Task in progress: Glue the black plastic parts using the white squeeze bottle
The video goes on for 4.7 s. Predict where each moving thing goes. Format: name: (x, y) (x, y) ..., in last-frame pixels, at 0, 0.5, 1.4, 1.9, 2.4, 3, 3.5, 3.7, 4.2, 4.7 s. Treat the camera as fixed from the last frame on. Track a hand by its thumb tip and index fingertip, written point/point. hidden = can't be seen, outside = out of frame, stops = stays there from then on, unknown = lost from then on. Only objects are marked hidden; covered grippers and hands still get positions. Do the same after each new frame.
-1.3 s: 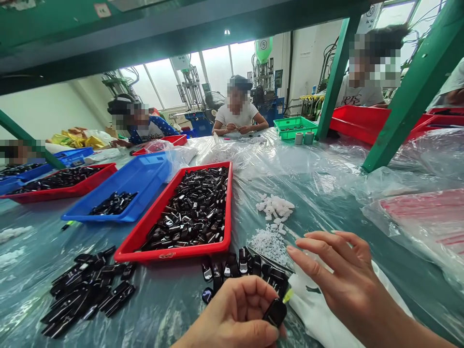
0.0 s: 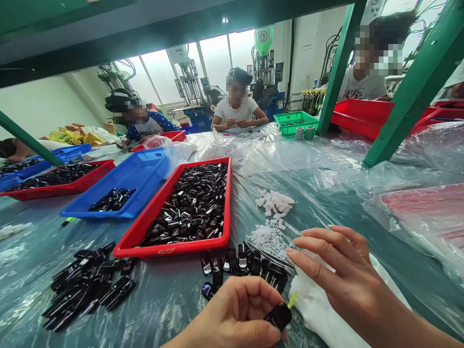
white squeeze bottle: (304, 280) (304, 272) (304, 275) (305, 279) (304, 278) (304, 238) stops
yellow nozzle tip: (292, 301) (290, 289) (289, 292) (292, 295) (291, 295) (291, 252) stops
black plastic part: (278, 317) (276, 303) (271, 305) (274, 308) (273, 308) (262, 290) (258, 284) (256, 282) (258, 286) (274, 306)
left hand: (294, 335)/(284, 311) (273, 299)/(285, 294) (285, 325)/(277, 287) (285, 336)/(280, 293) (285, 338)/(280, 294) (278, 306)/(267, 282) (271, 296)/(260, 276) (270, 292)/(258, 273) (274, 300)/(261, 279) (289, 328)/(275, 298)
right hand: (319, 264)/(291, 259) (318, 256)/(293, 250) (323, 258)/(295, 251) (325, 259)/(294, 256) (323, 258)/(294, 256) (297, 245)/(292, 229) (300, 242)/(304, 208) (328, 241)/(332, 235) (289, 305)/(291, 330) (286, 306)/(296, 309)

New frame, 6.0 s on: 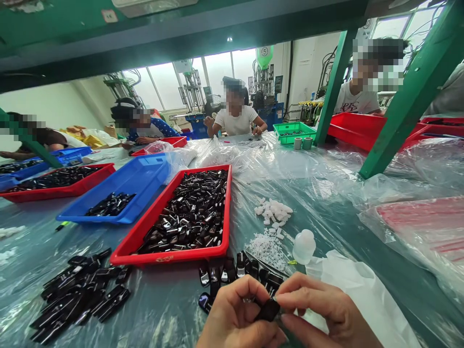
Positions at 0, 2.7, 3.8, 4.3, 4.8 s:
yellow nozzle tip: (292, 262) hidden hidden hidden (321, 223)

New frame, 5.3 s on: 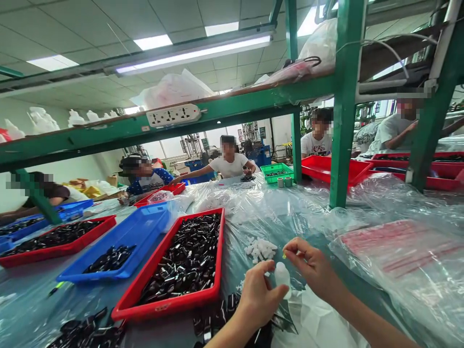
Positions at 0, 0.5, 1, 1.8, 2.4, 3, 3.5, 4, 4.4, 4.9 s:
black plastic part: hidden hidden hidden hidden hidden hidden hidden (252, 298) (265, 319) (271, 332)
left hand: (284, 286)/(277, 266) (286, 284)/(292, 281) (286, 281)/(291, 283) (287, 282)/(287, 288) (281, 290)/(275, 265) (252, 297)/(255, 290) (259, 330)/(270, 331) (263, 301)/(261, 301) (275, 324)/(265, 318) outside
right hand: (286, 249)/(286, 259) (282, 256)/(284, 269) (282, 261)/(283, 269) (280, 260)/(277, 268) (292, 255)/(281, 249) (318, 311)/(324, 307) (319, 307)/(305, 287) (300, 296)/(322, 306) (274, 336)/(274, 346) (271, 325)/(277, 346)

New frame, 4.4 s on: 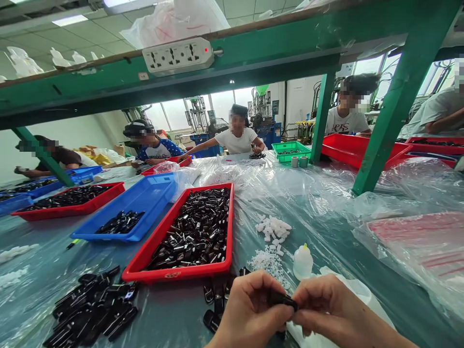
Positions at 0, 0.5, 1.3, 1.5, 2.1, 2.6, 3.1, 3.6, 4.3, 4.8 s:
white squeeze bottle: (302, 263) (302, 263) (302, 263) (302, 263) (310, 261) (311, 268) (311, 273) (310, 278) (313, 280) (314, 281)
yellow nozzle tip: (304, 246) (304, 246) (304, 246) (304, 246) (302, 265) (301, 280) (300, 285) (301, 290) (305, 293) (306, 294)
black plastic part: (282, 301) (288, 313) (278, 290) (273, 285) (286, 301) (287, 304) (289, 306) (292, 317) (295, 320) (296, 322)
left hand: (297, 309)/(283, 300) (296, 335)/(296, 334) (291, 296)/(284, 297) (286, 289)/(280, 292) (298, 313)/(294, 310) (300, 311)/(296, 317) (301, 313)/(298, 317) (292, 302)/(295, 313) (293, 307)/(291, 310) (293, 308)/(293, 314)
right hand: (293, 319)/(292, 327) (292, 309)/(294, 328) (309, 293)/(316, 319) (312, 282)/(331, 300) (306, 263)/(292, 248) (330, 263)/(296, 247) (330, 260)/(297, 249) (319, 261)/(298, 255) (321, 265)/(300, 255) (324, 265)/(299, 256)

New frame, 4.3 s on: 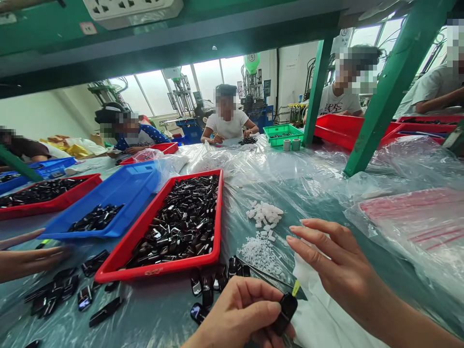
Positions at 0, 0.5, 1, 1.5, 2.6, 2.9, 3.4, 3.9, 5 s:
white squeeze bottle: (304, 270) (305, 271) (305, 271) (303, 268) (305, 272) (305, 272) (303, 269) (301, 257) (300, 241)
yellow nozzle tip: (296, 288) (297, 290) (297, 290) (294, 286) (295, 289) (296, 290) (294, 288) (289, 271) (303, 225)
black plastic part: (285, 312) (286, 314) (286, 314) (283, 307) (281, 309) (282, 309) (280, 307) (272, 296) (269, 289)
left hand: (283, 301)/(280, 300) (283, 302)/(282, 303) (285, 303)/(287, 308) (294, 335)/(283, 297) (299, 340)/(288, 316) (298, 345)/(287, 318) (294, 336)/(285, 317) (288, 311)/(277, 301) (288, 303)/(272, 294)
right hand: (313, 252)/(291, 244) (315, 252)/(289, 245) (315, 254)/(290, 245) (319, 250)/(291, 240) (323, 252)/(295, 243) (321, 254)/(295, 245) (318, 250)/(292, 243) (318, 244)/(286, 234) (294, 275)/(291, 288)

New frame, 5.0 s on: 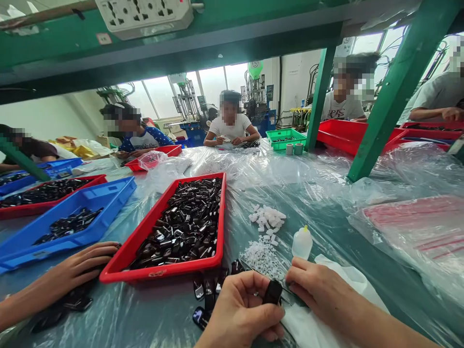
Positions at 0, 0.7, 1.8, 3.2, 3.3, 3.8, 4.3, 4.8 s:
black plastic part: (273, 294) (277, 301) (274, 299) (276, 329) (275, 326) hidden hidden hidden
black plastic part: hidden hidden hidden (200, 344) (215, 337) (275, 312) (274, 313) (266, 294)
left hand: (292, 309)/(276, 299) (295, 320)/(283, 306) (292, 310)/(277, 306) (190, 322)/(192, 324) (231, 328)/(238, 327) (273, 323)/(276, 317) (289, 328)/(274, 314) (277, 299)/(264, 293)
right hand: (298, 280)/(295, 295) (288, 291)/(283, 292) (284, 303)/(270, 291) (285, 311)/(283, 323) (283, 304)/(284, 323) (284, 303)/(278, 316) (278, 304)/(280, 322) (278, 309)/(284, 336)

